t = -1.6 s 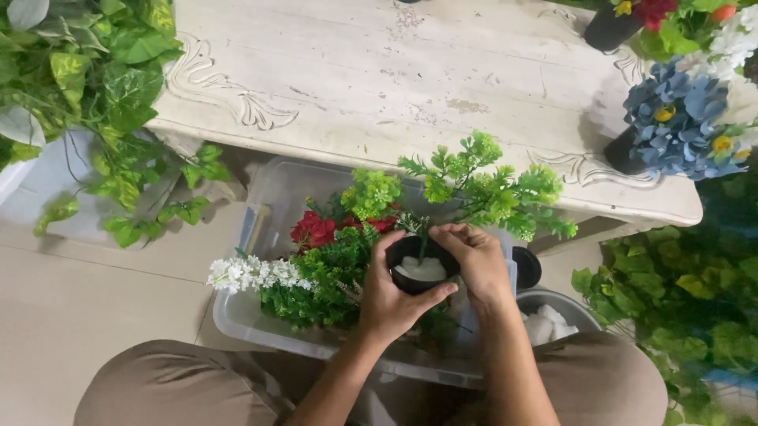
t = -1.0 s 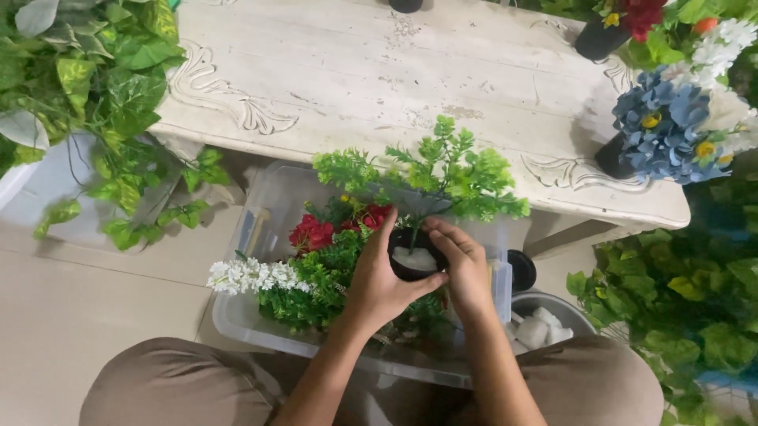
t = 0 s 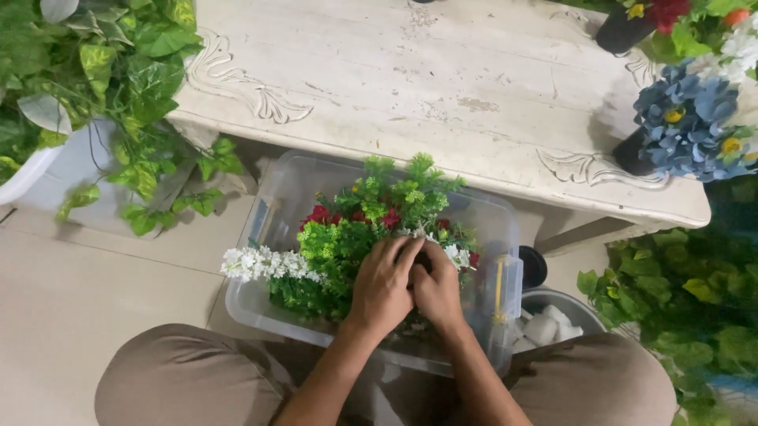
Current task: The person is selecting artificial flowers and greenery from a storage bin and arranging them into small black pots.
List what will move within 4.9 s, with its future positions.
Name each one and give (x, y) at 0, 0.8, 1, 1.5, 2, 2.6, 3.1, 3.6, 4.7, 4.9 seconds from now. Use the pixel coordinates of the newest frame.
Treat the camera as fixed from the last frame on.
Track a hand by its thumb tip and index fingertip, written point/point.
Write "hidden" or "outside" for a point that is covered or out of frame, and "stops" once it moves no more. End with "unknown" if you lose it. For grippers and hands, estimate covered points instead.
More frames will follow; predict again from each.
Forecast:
small black pot with green leafy sprig: (416, 263) (458, 154) (464, 139) (464, 129) (452, 127) stops
left hand: (413, 275)/(423, 236) (490, 178)/(459, 124) (495, 158)/(468, 103) (491, 152)/(454, 87) (424, 223)/(399, 175) (393, 266)/(394, 255) (398, 267)/(400, 258) (400, 272)/(399, 265) (403, 273)/(402, 257) (403, 271)/(404, 265)
right hand: (419, 271)/(406, 245) (498, 158)/(506, 133) (500, 138)/(512, 117) (500, 127)/(514, 109) (434, 222)/(455, 193) (397, 278)/(403, 251) outside/(450, 415) outside/(485, 425) unknown

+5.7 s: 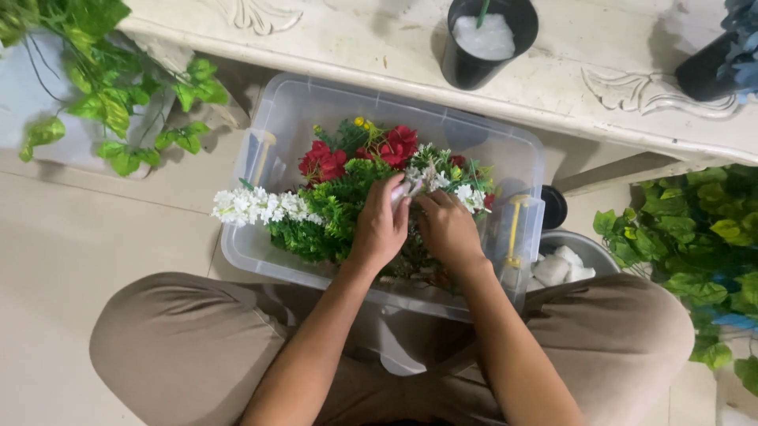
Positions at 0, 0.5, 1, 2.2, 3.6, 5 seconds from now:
pink and white artificial flower: (403, 189) (425, 175) (407, 161) (421, 161) (417, 170) (420, 168)
left hand: (404, 200)/(402, 177) (414, 171)/(406, 153) (426, 172)/(407, 159) (417, 185)/(414, 185) (427, 190)/(401, 170) (451, 197)/(441, 200)
right hand: (420, 217)/(419, 202) (429, 204)/(433, 200) (436, 212)/(433, 204) (439, 222)/(431, 217) stops

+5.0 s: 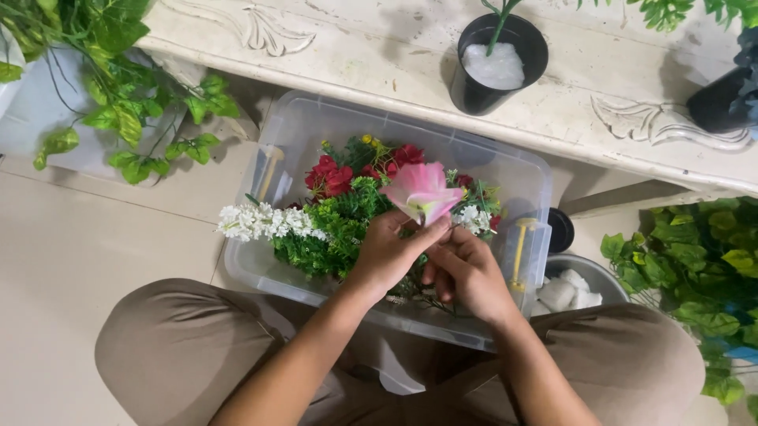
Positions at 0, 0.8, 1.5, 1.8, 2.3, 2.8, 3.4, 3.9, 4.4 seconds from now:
pink and white artificial flower: (423, 194) (383, 210) (440, 182) (430, 184) (435, 179) (434, 165) (395, 181) (402, 188) (415, 198)
left hand: (453, 226)/(443, 227) (412, 209)/(401, 195) (447, 219)/(439, 219) (453, 232)/(431, 233) (445, 226)/(439, 237) (428, 216)/(435, 219) (433, 220)/(434, 232) (424, 218)/(422, 221) (430, 222)/(435, 223)
right hand: (437, 245)/(431, 247) (423, 255)/(419, 258) (452, 245)/(446, 242) (449, 244)/(444, 244) (448, 241)/(444, 237) (448, 243)/(432, 246) (443, 241)/(426, 242) (448, 242)/(428, 248) (424, 256)/(439, 249)

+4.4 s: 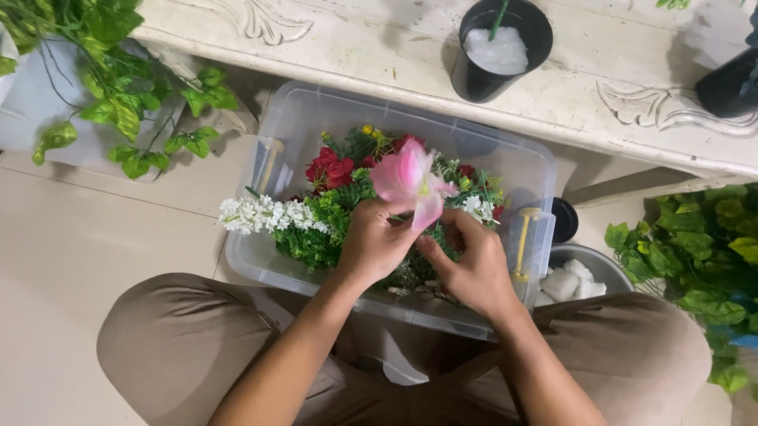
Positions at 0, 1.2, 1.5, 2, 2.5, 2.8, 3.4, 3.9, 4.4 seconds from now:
pink and white artificial flower: (412, 183) (393, 164) (398, 159) (373, 182) (380, 155) (383, 148) (379, 153) (385, 149) (370, 156)
left hand: (428, 207)/(432, 209) (417, 194)/(421, 194) (435, 195)/(435, 197) (428, 203)/(419, 225) (426, 199)/(426, 209) (428, 195)/(429, 215) (428, 192)/(430, 220) (422, 192)/(421, 221) (419, 186)/(415, 224)
right hand: (422, 242)/(438, 235) (447, 223)/(428, 249) (445, 222)/(429, 227) (439, 224)/(434, 219) (453, 218)/(421, 238) (446, 227)/(438, 241) (439, 228)/(431, 255) (437, 226)/(434, 237) (435, 221)/(431, 235)

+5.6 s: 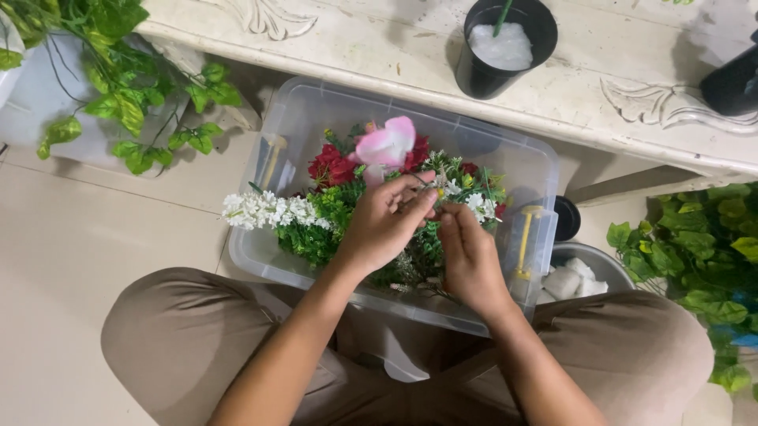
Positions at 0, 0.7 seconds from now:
left hand: (436, 194)/(439, 196) (411, 199)/(416, 202)

